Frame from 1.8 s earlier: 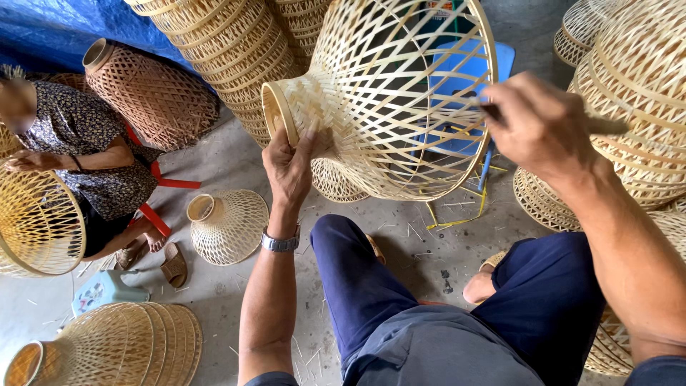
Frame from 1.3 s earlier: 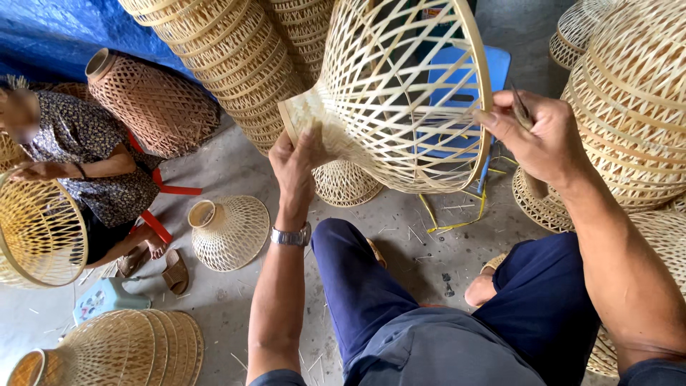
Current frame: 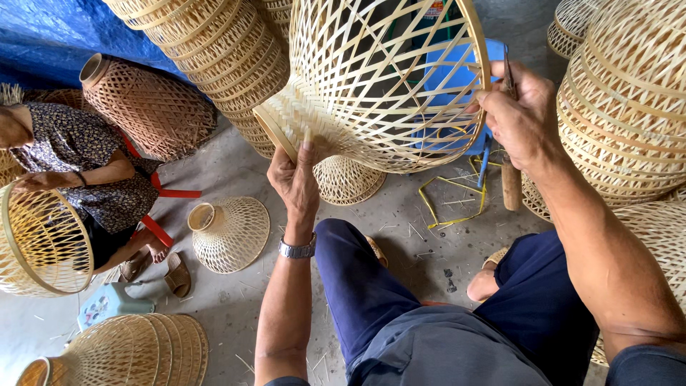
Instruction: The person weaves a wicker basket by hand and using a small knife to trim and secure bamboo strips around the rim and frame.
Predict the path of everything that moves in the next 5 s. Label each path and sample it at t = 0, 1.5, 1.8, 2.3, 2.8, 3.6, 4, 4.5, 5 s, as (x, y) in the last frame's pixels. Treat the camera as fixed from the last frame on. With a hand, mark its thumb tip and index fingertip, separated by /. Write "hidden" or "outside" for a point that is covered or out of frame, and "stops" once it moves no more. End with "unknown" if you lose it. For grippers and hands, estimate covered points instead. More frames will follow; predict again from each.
woven bamboo basket: (377, 80) (368, 82) (364, 78) (368, 87) (357, 84) (381, 90) (378, 97) (363, 53) (320, 66)
small wooden-handled knife: (511, 134) (547, 120) (539, 133) (556, 139) (540, 129) (515, 115) (498, 103) (525, 245) (493, 265)
left hand: (307, 143)/(308, 132) (300, 140)/(306, 133) (300, 142)/(306, 134) (300, 144)/(302, 133) (292, 137)/(294, 130) (305, 133)/(309, 126) (300, 131)/(305, 124) (277, 48)/(290, 41) (284, 57)/(281, 42)
right hand: (483, 94)/(471, 77) (468, 91)/(494, 43) (467, 89)/(479, 41) (460, 90)/(460, 53) (493, 102)/(483, 75) (441, 118)/(448, 91) (458, 100)/(466, 80) (518, 183)/(497, 184) (481, 220)/(466, 224)

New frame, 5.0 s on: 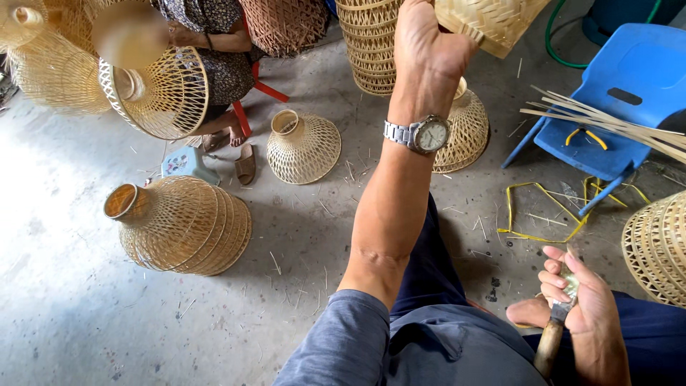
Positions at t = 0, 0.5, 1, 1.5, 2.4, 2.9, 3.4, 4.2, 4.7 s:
woven bamboo basket: (495, 16) (490, 14) (497, 18) (500, 25) (500, 31) (515, 26) (587, 19) (585, 75) (577, 86)
small wooden-handled knife: (561, 306) (555, 298) (650, 285) (669, 270) (667, 273) (677, 263) outside outside outside
left hand: outside outside outside outside outside outside (462, 13)/(481, 3) (453, 84)/(459, 77) (454, 78)/(457, 74)
right hand: (570, 256)/(548, 252) (557, 249)/(535, 243) (644, 209)/(615, 202) (646, 190)/(649, 172) (633, 205)/(638, 194) (636, 210)/(633, 191) outside/(680, 194) (678, 156)/outside (666, 145)/(683, 137)

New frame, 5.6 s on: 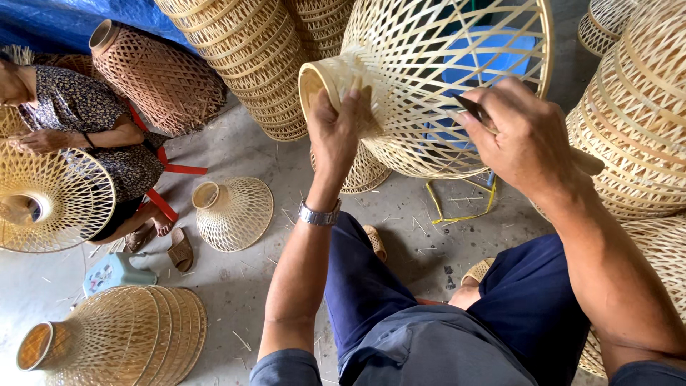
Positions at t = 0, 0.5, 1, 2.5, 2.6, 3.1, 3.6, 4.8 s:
woven bamboo basket: (429, 84) (424, 74) (421, 80) (413, 82) (413, 81) (409, 79) (397, 77) (384, 72)
small wooden-handled knife: (531, 136) (547, 143) (526, 172) (582, 123) (587, 126) (553, 158) (535, 155) (515, 167)
left hand: (352, 93)/(355, 96) (361, 118)/(354, 98) (390, 136)/(394, 130) (345, 149)/(355, 129) (342, 151)/(353, 132) (349, 150)/(353, 129) (362, 146)/(358, 129) (386, 142)/(378, 119)
right hand: (457, 116)/(468, 98) (479, 103)/(492, 69) (445, 147)/(454, 102) (523, 77)/(553, 18) (524, 80)/(548, 19) (464, 118)/(474, 64) (444, 124)/(452, 68) (417, 138)/(403, 99)

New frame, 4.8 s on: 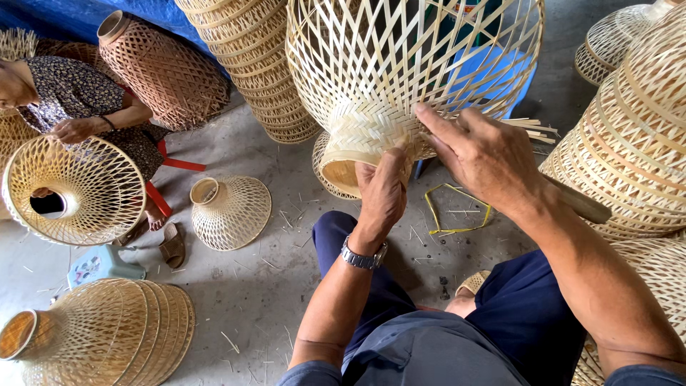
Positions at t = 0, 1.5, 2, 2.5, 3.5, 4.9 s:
woven bamboo basket: (405, 77) (428, 87) (413, 84) (411, 86) (410, 95) (382, 81)
small wooden-handled knife: (525, 180) (531, 161) (591, 141) (594, 129) (587, 142) (576, 155)
left hand: (399, 146)/(394, 123) (393, 150)/(397, 136) (382, 149)/(381, 124) (374, 155)/(375, 136) (367, 160)/(370, 144) (389, 133)/(386, 125)
right hand: (432, 145)/(423, 105) (450, 132)/(464, 99) (475, 122)/(486, 53) (479, 109)/(484, 43) (475, 123)/(467, 74) (472, 115)/(462, 87)

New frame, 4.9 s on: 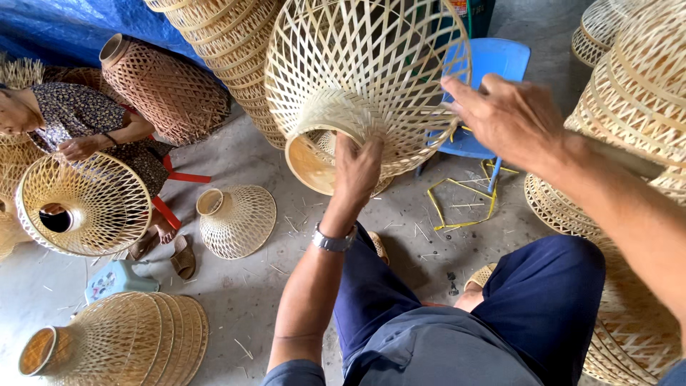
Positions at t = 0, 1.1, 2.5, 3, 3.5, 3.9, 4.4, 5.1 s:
woven bamboo basket: (367, 86) (387, 84) (409, 85) (407, 80) (402, 79) (399, 79) (394, 76) (397, 83)
small wooden-handled knife: (563, 142) (488, 159) (562, 138) (566, 128) (596, 140) (597, 144) (596, 155) (558, 153)
left hand: (378, 136)/(374, 128) (385, 138)/(375, 129) (334, 149)/(349, 133) (326, 152)/(342, 132) (322, 157)/(337, 135) (323, 158)/(334, 133) (322, 158)/(332, 132) (329, 156)/(337, 132)
right hand: (456, 111)/(443, 85) (427, 139)/(415, 108) (512, 99)/(537, 51) (514, 94)/(547, 43) (506, 94)/(522, 42) (499, 100)/(528, 34) (505, 92)/(509, 42) (455, 123)/(469, 57)

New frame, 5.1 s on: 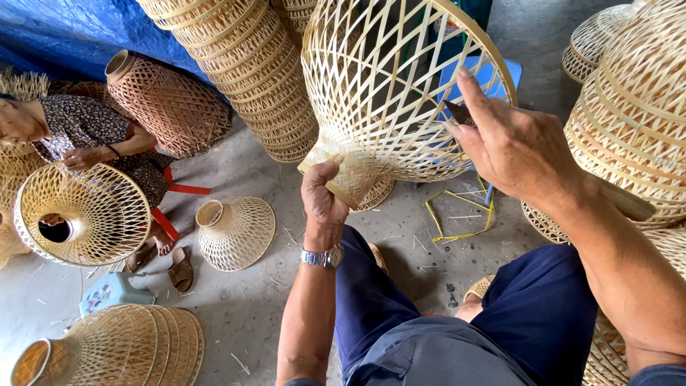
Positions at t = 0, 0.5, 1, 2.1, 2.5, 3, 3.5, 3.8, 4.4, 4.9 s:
woven bamboo basket: (397, 94) (393, 97) (391, 97) (368, 92) (369, 90) (378, 86) (390, 86) (392, 86) (395, 84) (415, 92)
small wooden-handled knife: (552, 163) (529, 161) (528, 175) (522, 173) (502, 193) (496, 181) (476, 162) (472, 161) (498, 157) (573, 148)
left hand: (329, 164)/(337, 140) (338, 163)/(338, 141) (343, 163)/(340, 145) (363, 152)/(360, 138) (367, 149)/(372, 143) (354, 149)/(349, 133) (377, 154)/(370, 139) (382, 155)/(380, 142) (364, 148)/(362, 134) (327, 151)/(333, 146)
right hand: (453, 133)/(467, 71) (433, 141)/(441, 80) (429, 140)/(428, 91) (440, 139)/(414, 120) (415, 173)/(402, 146) (446, 175)/(440, 131) (423, 141)/(434, 88) (424, 142)/(423, 101) (460, 124)/(470, 88) (531, 88)/(543, 66)

